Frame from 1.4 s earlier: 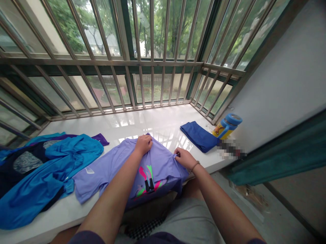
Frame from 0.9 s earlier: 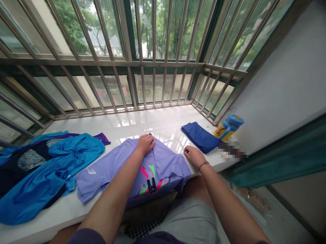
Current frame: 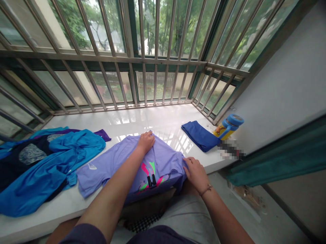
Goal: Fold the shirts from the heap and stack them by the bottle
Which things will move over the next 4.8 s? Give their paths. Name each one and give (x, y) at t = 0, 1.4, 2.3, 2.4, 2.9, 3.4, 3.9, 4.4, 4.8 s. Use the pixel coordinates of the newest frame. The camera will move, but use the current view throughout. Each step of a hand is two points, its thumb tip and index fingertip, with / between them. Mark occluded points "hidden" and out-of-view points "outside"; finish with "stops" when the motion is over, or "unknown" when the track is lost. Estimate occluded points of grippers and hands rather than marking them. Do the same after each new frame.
left hand: (154, 139)/(154, 140) (130, 146)/(133, 139) (161, 164)/(160, 158) stops
right hand: (186, 166)/(183, 160) (188, 150)/(189, 153) (182, 178)/(183, 181) (183, 178)/(184, 181) (192, 177)/(193, 181) (186, 183)/(186, 188) (190, 183)/(192, 188) (186, 165)/(188, 170) (194, 165)/(195, 169)

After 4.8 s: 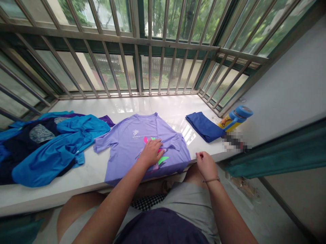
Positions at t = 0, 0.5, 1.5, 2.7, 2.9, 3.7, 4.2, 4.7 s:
right hand: (196, 153)/(197, 157) (189, 161)/(188, 165) (196, 157)/(195, 164) (189, 166)/(186, 171) (187, 164)/(186, 167) (194, 163)/(192, 164) (195, 157)/(196, 158) (174, 148)/(174, 148)

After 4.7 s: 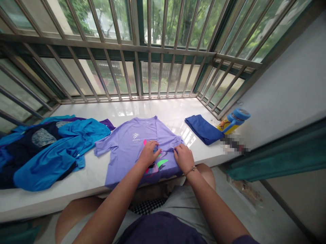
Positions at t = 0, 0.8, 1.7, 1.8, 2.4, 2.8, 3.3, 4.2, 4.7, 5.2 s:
left hand: (160, 150)/(160, 146) (158, 150)/(161, 148) (170, 140)/(170, 143) (170, 140)/(171, 143) (171, 141)/(171, 143) (178, 150)/(177, 151) (178, 152)/(176, 150) (177, 149)/(176, 150) (177, 156)/(177, 156) (176, 170)/(175, 172)
right hand: (174, 151)/(174, 151) (183, 143)/(183, 141) (178, 140)/(178, 138) (179, 139)/(178, 138) (183, 140)/(183, 141) (184, 138)/(184, 140) (182, 140)/(182, 141) (185, 138)/(182, 138) (179, 143)/(180, 136) (159, 148)/(159, 143)

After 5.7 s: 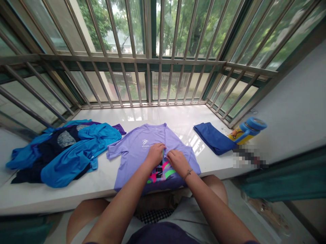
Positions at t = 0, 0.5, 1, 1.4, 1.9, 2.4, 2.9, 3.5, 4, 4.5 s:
left hand: (162, 149)/(167, 148) (165, 150)/(165, 149) (165, 151)/(165, 151) (165, 151)/(165, 152) (167, 153)/(169, 152) (170, 156)/(166, 160) (170, 157)/(166, 161) (170, 158)/(165, 162) (170, 158)/(167, 161) (117, 156)/(113, 155)
right hand: (167, 157)/(168, 158) (175, 156)/(175, 157) (177, 161)/(177, 161) (178, 161)/(178, 161) (174, 150)/(172, 147) (164, 133)/(166, 134) (163, 129)/(167, 126) (162, 127)/(164, 123) (171, 147)/(175, 138) (177, 150)/(179, 141)

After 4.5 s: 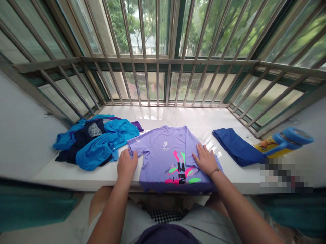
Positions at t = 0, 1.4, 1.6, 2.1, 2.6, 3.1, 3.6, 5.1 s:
lavender printed T-shirt: (172, 159) (179, 161) stops
left hand: (135, 151)/(131, 150) (149, 155)/(148, 154) (144, 154)/(145, 154) (144, 156)/(148, 151) (141, 154)/(143, 154) (139, 156)/(145, 154) (144, 150)/(144, 152) (165, 135)/(167, 133)
right hand: (194, 154)/(196, 145) (174, 161)/(175, 152) (163, 164)/(163, 157) (168, 157)/(168, 157) (165, 160)/(165, 156) (152, 169)/(152, 168) (153, 170)/(153, 166) (164, 163)/(167, 169)

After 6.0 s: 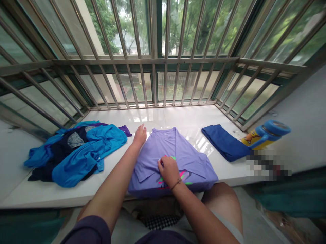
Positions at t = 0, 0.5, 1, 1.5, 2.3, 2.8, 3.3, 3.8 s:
lavender printed T-shirt: (170, 163) (169, 162) (169, 163) (169, 163) (162, 164) stops
left hand: (144, 129)/(145, 126) (135, 167)/(140, 161) (140, 179)/(142, 179) (145, 167)/(150, 160) (145, 146)/(146, 146) (149, 129)/(148, 132) (150, 130)/(149, 127) (148, 131)/(150, 131)
right hand: (159, 161)/(160, 164) (160, 159)/(161, 159) (161, 159)/(160, 160) (173, 158)/(172, 155) (167, 148)/(167, 143) (166, 128)/(167, 131) (168, 125)/(168, 131) (172, 135)/(170, 133)

